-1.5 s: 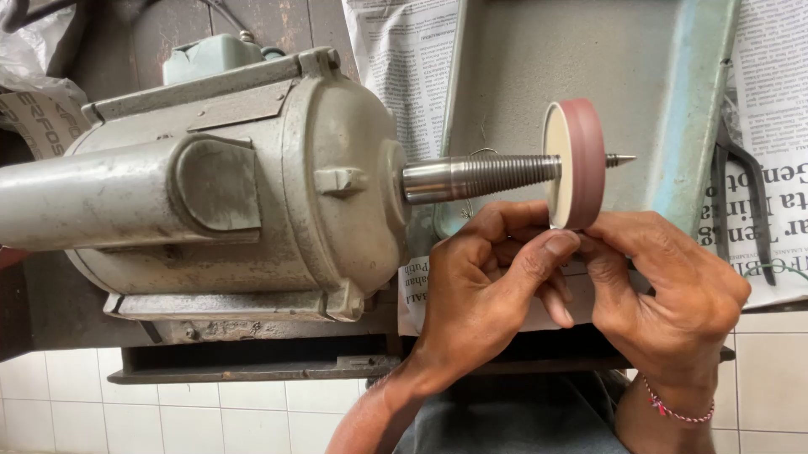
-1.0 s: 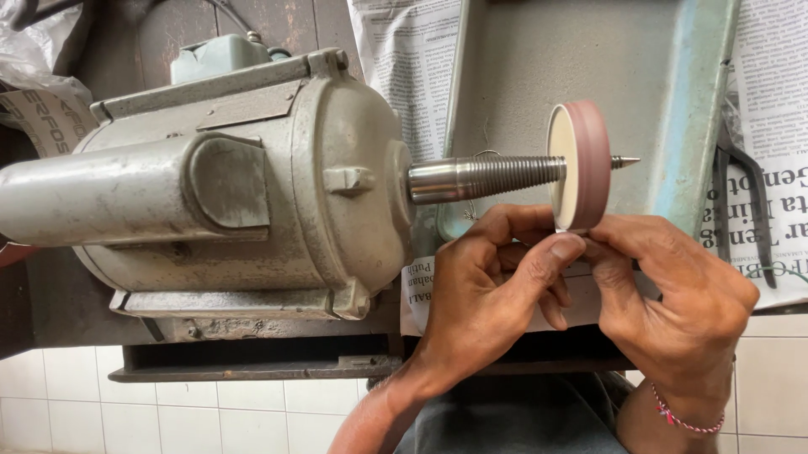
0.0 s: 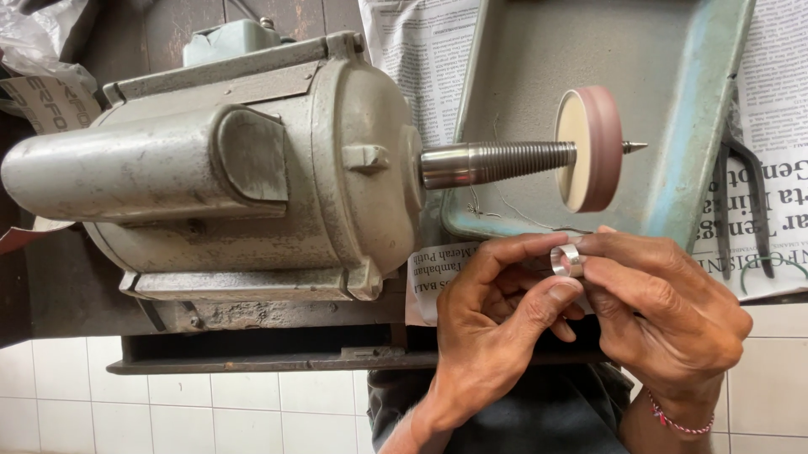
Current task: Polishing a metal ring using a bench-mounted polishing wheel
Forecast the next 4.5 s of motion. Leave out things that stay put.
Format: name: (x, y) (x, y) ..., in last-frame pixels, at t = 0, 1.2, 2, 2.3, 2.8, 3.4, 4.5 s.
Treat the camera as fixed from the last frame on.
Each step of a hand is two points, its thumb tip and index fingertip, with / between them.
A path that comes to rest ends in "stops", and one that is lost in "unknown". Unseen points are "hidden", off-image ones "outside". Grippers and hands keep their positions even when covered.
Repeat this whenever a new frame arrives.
silver metal ring: (567, 260) (557, 259) (557, 260) (563, 264) (573, 270) (578, 269) (571, 229)
left hand: (568, 283)/(562, 242) (567, 274)/(559, 250) (552, 279)/(551, 244) (565, 290)/(551, 251) (586, 296)/(549, 256) (594, 298)/(555, 259) (572, 250)/(563, 215)
right hand: (597, 275)/(584, 267) (584, 277)/(571, 268) (586, 273)/(576, 265) (588, 275)/(578, 260) (603, 278)/(577, 257) (607, 281)/(584, 257) (598, 231)/(590, 232)

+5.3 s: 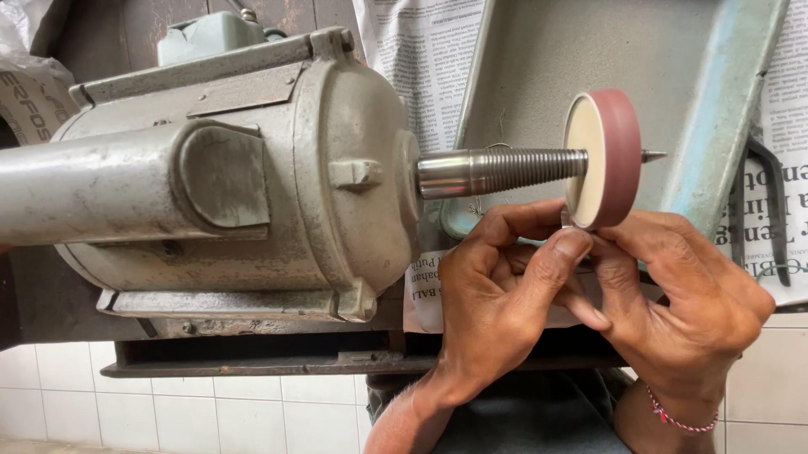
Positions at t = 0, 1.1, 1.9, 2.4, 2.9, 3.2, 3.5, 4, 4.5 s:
silver metal ring: (571, 222) (580, 227) (584, 235) (579, 232) (576, 230) (578, 231) (591, 259) (584, 241) (578, 231)
left hand: (578, 240)/(570, 216) (580, 237)/(573, 214) (581, 240)/(574, 214) (578, 247)/(572, 217) (579, 243)/(574, 215) (578, 244)/(572, 217) (590, 284)/(580, 244) (582, 263)/(572, 222) (579, 244)/(575, 211)
right hand: (610, 220)/(598, 235) (623, 217)/(601, 228) (612, 244)/(598, 251) (620, 225)/(602, 233) (626, 224)/(598, 232) (624, 221)/(601, 232) (635, 273)/(616, 265) (617, 245)/(607, 241) (634, 226)/(601, 229)

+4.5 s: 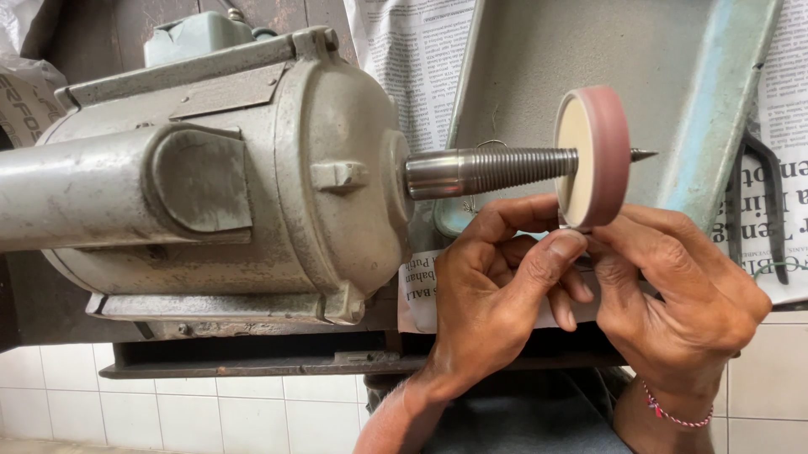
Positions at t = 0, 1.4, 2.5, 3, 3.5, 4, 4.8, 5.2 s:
silver metal ring: (571, 227) (571, 246) (567, 224) (574, 249) (567, 251) (570, 229) (564, 219) (581, 251)
left hand: (571, 240)/(567, 206) (568, 270)/(556, 232) (571, 231)/(566, 200) (574, 272)/(560, 232) (570, 277)/(553, 237) (572, 240)/(560, 204) (566, 231)/(561, 198) (582, 275)/(566, 233)
right hand: (628, 221)/(594, 225) (598, 252)/(592, 253) (617, 219)/(593, 227) (601, 254)/(596, 250) (605, 261)/(597, 256) (610, 220)/(600, 224) (612, 215)/(597, 222) (618, 258)/(605, 257)

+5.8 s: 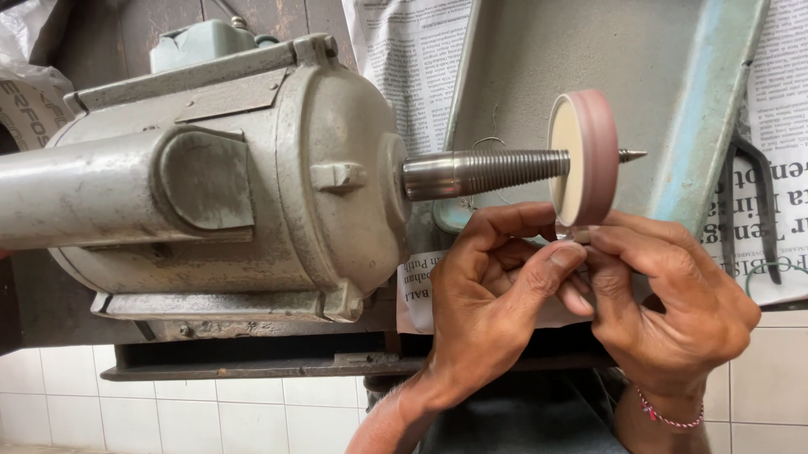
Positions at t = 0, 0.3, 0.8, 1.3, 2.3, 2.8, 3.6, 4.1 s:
silver metal ring: (572, 235) (567, 228) (559, 220) (568, 232) (564, 227) (558, 216) (571, 251) (566, 253)
left hand: (573, 252)/(555, 217) (573, 237)/(560, 205) (567, 230)/(557, 199) (567, 251)/(552, 216) (566, 237)/(554, 206) (566, 223)/(560, 192) (570, 276)/(558, 236) (567, 280)/(550, 238)
right hand: (605, 230)/(598, 236) (613, 219)/(595, 227) (608, 212)/(591, 222) (605, 228)/(593, 235) (606, 218)/(592, 223) (604, 208)/(592, 218) (608, 259)/(595, 255) (599, 267)/(592, 260)

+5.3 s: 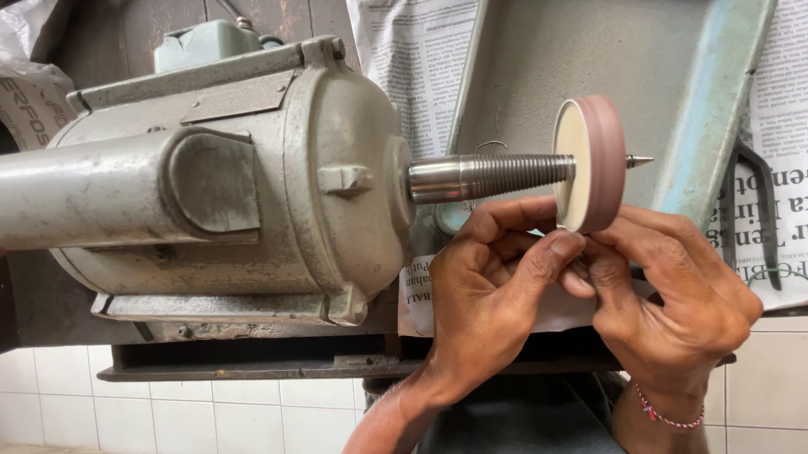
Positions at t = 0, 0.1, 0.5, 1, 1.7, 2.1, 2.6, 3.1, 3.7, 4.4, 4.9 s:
silver metal ring: (567, 228) (566, 228) (567, 231) (563, 226) (569, 249) (574, 277) (575, 260) (579, 237) (577, 238) stops
left hand: (571, 236)/(562, 204) (569, 236)/(564, 204) (571, 247)/(553, 215) (565, 240)/(554, 208) (565, 276)/(549, 238) (570, 301)/(558, 262) (576, 285)/(557, 247) (571, 254)/(552, 245) (567, 238)/(554, 232) (564, 254)/(558, 244) (562, 247)/(558, 247)
right hand: (615, 223)/(596, 231) (613, 222)/(594, 230) (611, 226)/(597, 234) (603, 220)/(590, 227) (605, 256)/(586, 253) (608, 287)/(599, 278) (612, 274)/(604, 266) (610, 226)/(603, 240) (608, 220)/(595, 236) (603, 233)/(593, 246) (606, 232)/(591, 240)

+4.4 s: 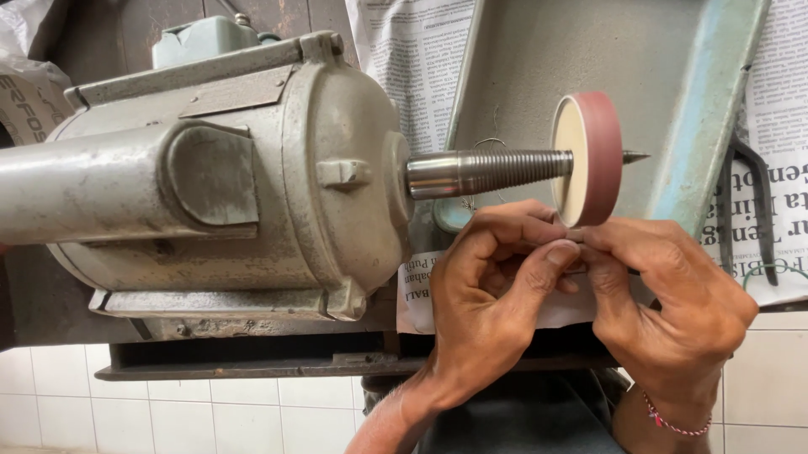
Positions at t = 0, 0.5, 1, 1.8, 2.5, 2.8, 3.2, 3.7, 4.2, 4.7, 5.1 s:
silver metal ring: (573, 235) (570, 233) (572, 234) (574, 234) (573, 234) (573, 234) (572, 234) (573, 248) (574, 263) (572, 280) (572, 274)
left hand: (563, 250)/(556, 240) (561, 243)/(556, 243) (565, 236)/(554, 237) (563, 242)/(559, 245) (562, 227)/(553, 227) (558, 230)/(547, 224) (559, 239)/(555, 242) (551, 221)/(551, 217) (571, 292)/(556, 274) (572, 309)/(562, 299) (574, 299)/(561, 288)
right hand: (601, 230)/(591, 242) (604, 228)/(589, 236) (612, 218)/(590, 233) (608, 231)/(597, 235) (599, 218)/(591, 227) (597, 221)/(589, 227) (606, 227)/(594, 236) (595, 210)/(585, 225) (597, 274)/(594, 267) (599, 282)/(593, 289) (600, 274)/(596, 284)

